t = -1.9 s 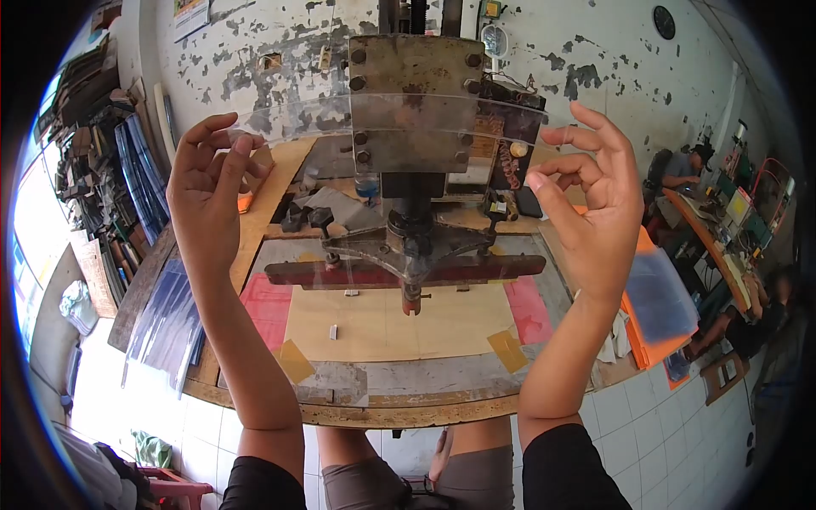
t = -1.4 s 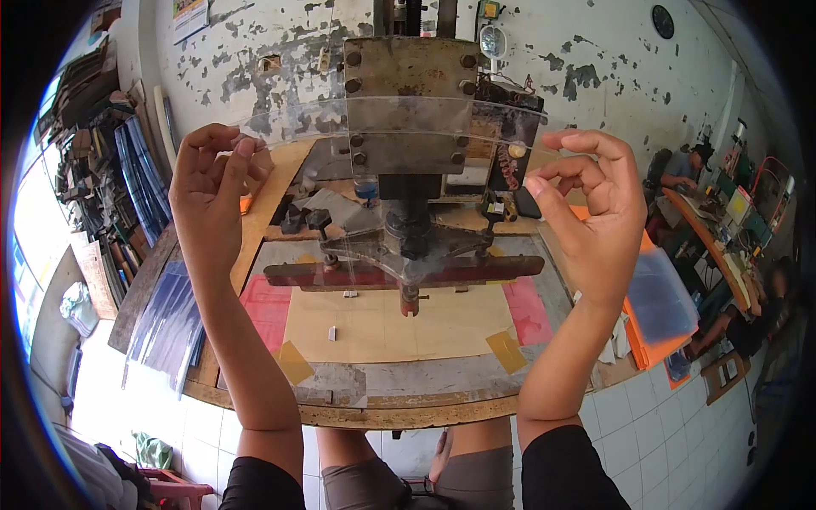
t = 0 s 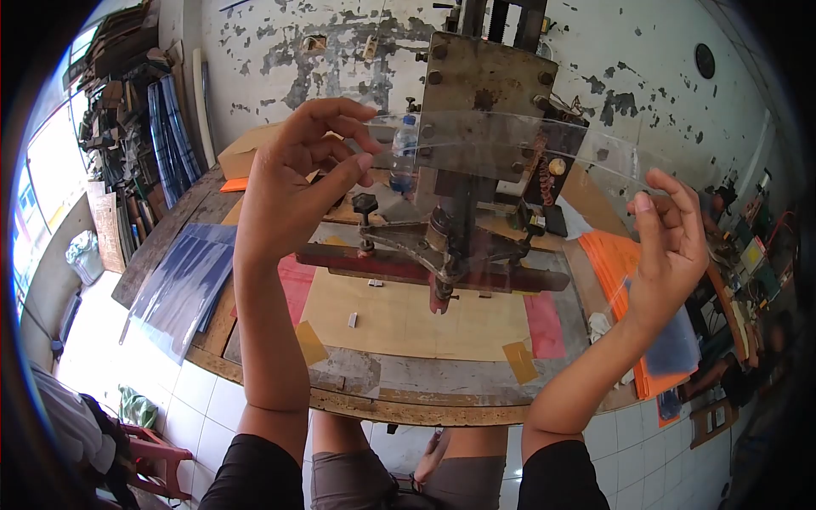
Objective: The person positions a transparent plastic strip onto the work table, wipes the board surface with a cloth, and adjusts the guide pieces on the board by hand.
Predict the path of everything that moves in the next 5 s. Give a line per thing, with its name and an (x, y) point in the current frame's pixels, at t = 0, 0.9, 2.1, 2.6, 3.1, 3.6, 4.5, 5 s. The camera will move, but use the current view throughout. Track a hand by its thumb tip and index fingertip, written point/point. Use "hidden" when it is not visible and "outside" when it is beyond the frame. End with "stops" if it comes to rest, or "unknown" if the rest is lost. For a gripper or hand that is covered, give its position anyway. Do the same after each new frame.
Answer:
transparent plastic sheet: (491, 204) (472, 200) (467, 195) (465, 195) (469, 203) (462, 212) (596, 256) (685, 293)
left hand: (363, 164)/(364, 111) (317, 135)/(342, 118) (325, 136)/(336, 114) (325, 135)/(327, 95) (335, 133)/(328, 91) (339, 143)/(336, 106) (337, 157)/(344, 104) (300, 144)/(306, 101)
right hand: (640, 197)/(653, 174) (627, 191)/(635, 184) (617, 192)/(630, 183) (618, 190)/(642, 164) (625, 189)/(639, 162) (603, 190)/(613, 165) (670, 269)/(683, 236) (703, 339)/(713, 336)

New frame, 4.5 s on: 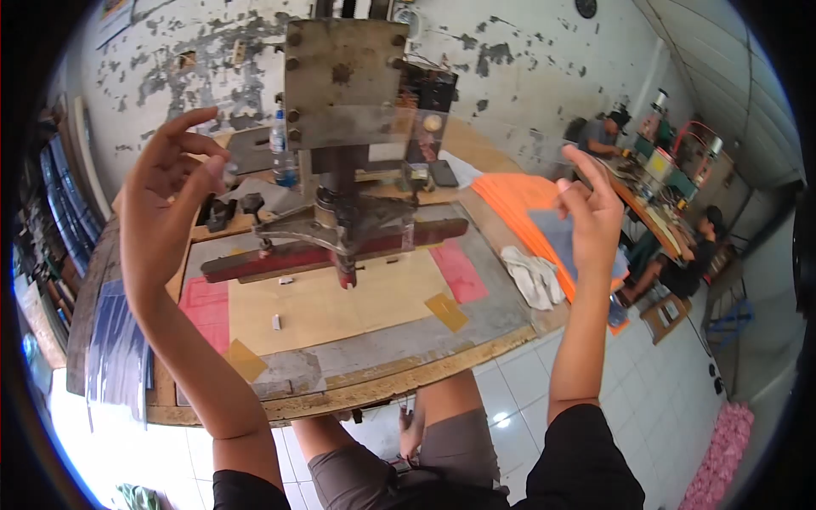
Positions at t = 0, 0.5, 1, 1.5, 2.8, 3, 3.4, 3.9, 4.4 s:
transparent plastic sheet: (485, 191) (593, 209) (577, 242) stops
left hand: (214, 161)/(213, 110) (179, 159)/(179, 118) (179, 157)/(176, 119) (194, 156)/(194, 116) (149, 347)/(139, 339) (148, 346)/(139, 336) (146, 345)/(139, 337) (144, 346)/(139, 339) (145, 319)/(135, 330)
right hand: (561, 183)/(567, 151) (625, 245)/(634, 240) (618, 260)/(629, 252) (553, 287)/(558, 273) (485, 361)/(480, 337) stops

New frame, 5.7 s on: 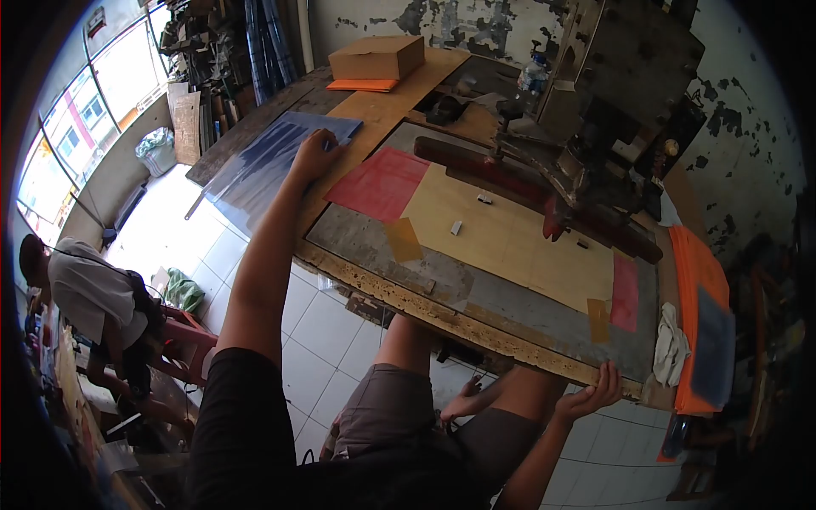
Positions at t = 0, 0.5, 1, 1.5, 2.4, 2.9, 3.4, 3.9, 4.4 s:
left hand: (343, 147)/(333, 143) (341, 144)/(339, 136) (346, 151)/(347, 135) (345, 149)/(344, 133) (338, 139)/(341, 133) (335, 141)/(333, 130) (341, 150)/(336, 137) (339, 147)/(340, 140) (296, 179)/(292, 160)

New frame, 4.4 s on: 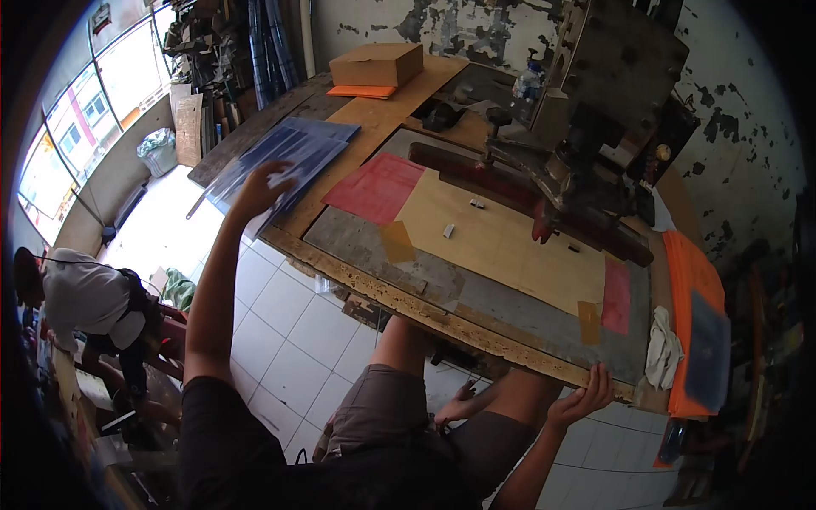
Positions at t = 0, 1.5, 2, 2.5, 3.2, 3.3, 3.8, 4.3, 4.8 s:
transparent plastic sheet: (269, 170) (294, 118) (502, 421) (519, 367) (533, 355) (535, 355) (537, 352) stops
white cloth: (662, 348) (662, 348) (662, 348) (662, 348) (663, 329) (610, 326) (513, 308) (566, 294) (565, 331)
left hand: (295, 182)/(291, 163) (302, 113)/(302, 98) (471, 470)/(490, 446) (480, 400)/(496, 365) (504, 412)/(520, 371) (513, 414)/(529, 373) (501, 407)/(523, 370) stops
right hand: (585, 391)/(597, 367) (586, 391)/(597, 369) (521, 403)/(507, 391) (615, 350)/(622, 338) (661, 337)/(671, 326) (601, 350)/(613, 330) (518, 336)/(516, 309) (564, 312)/(570, 291) (566, 354)/(576, 331)

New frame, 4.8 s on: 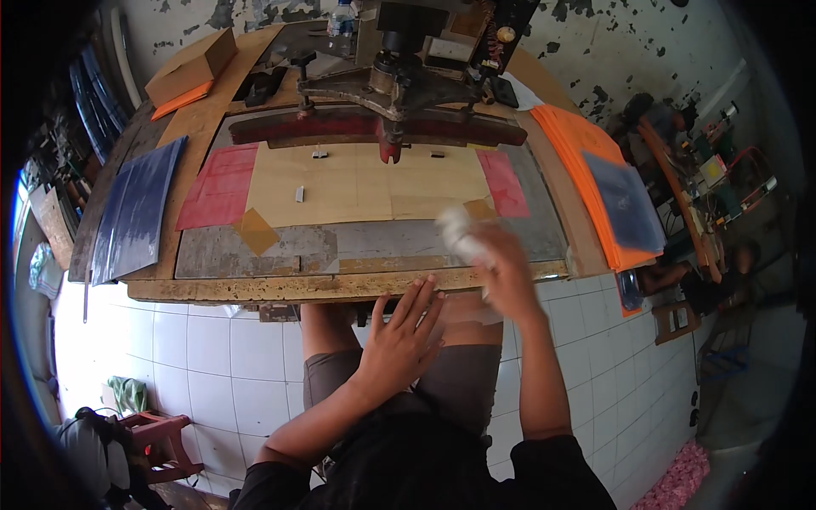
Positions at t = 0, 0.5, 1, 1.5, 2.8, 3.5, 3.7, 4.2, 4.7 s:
transparent plastic sheet: (449, 268) (433, 261) (433, 258) (436, 260) (440, 260) (436, 256) (436, 257) (436, 255) (438, 251)
white cloth: (463, 238) (461, 241) (405, 232) (507, 232) (406, 253) (429, 255) (424, 270) (402, 281) (491, 269)
left hand: (439, 343)/(439, 296) (424, 317)/(429, 281) (392, 238)/(399, 215) (394, 244)/(401, 213) (400, 247)/(400, 220) (400, 252)/(400, 206) (398, 252)/(399, 207) (396, 261)/(409, 226) (406, 257)/(411, 223)
right hand: (475, 260)/(473, 234) (463, 268)/(467, 240) (405, 271)/(403, 236) (504, 259)/(512, 231) (417, 289)/(414, 254) (433, 290)/(432, 255) (433, 303)/(429, 272) (410, 309)/(394, 288) (475, 293)/(482, 271)

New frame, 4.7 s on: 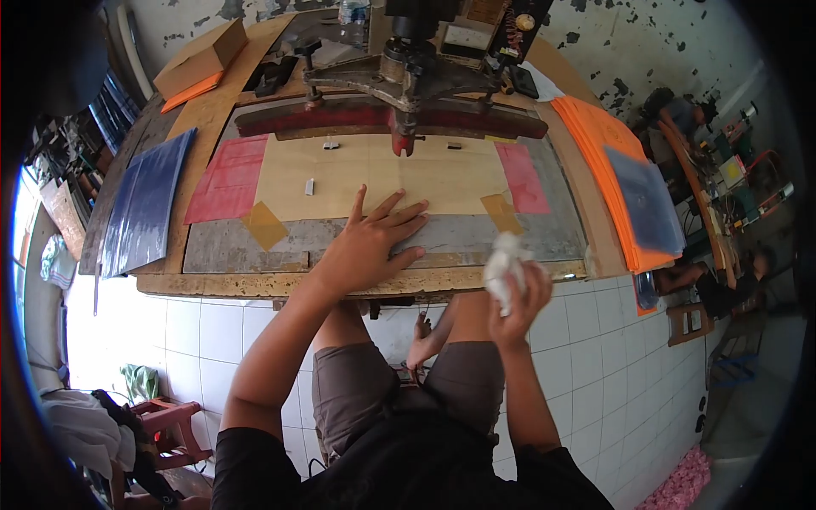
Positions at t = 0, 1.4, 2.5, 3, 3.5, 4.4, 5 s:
transparent plastic sheet: (453, 249) (462, 240) (514, 280) (443, 263) (436, 256) (429, 259) (427, 258)
white cloth: (507, 268) (485, 160) (597, 211) (597, 211) (578, 186) (399, 197) (515, 170)
left hand: (419, 254)/(424, 218) (417, 256)/(423, 219) (402, 281)/(402, 263) (403, 274)/(398, 240) (414, 281)/(404, 238) (416, 298)/(412, 241) (421, 298)/(411, 240)
right hand: (490, 293)/(498, 271) (491, 185)/(494, 161) (624, 233)/(635, 219) (492, 256)/(498, 223) (572, 196)/(580, 179) (430, 206)/(416, 184) (519, 179)/(519, 165)

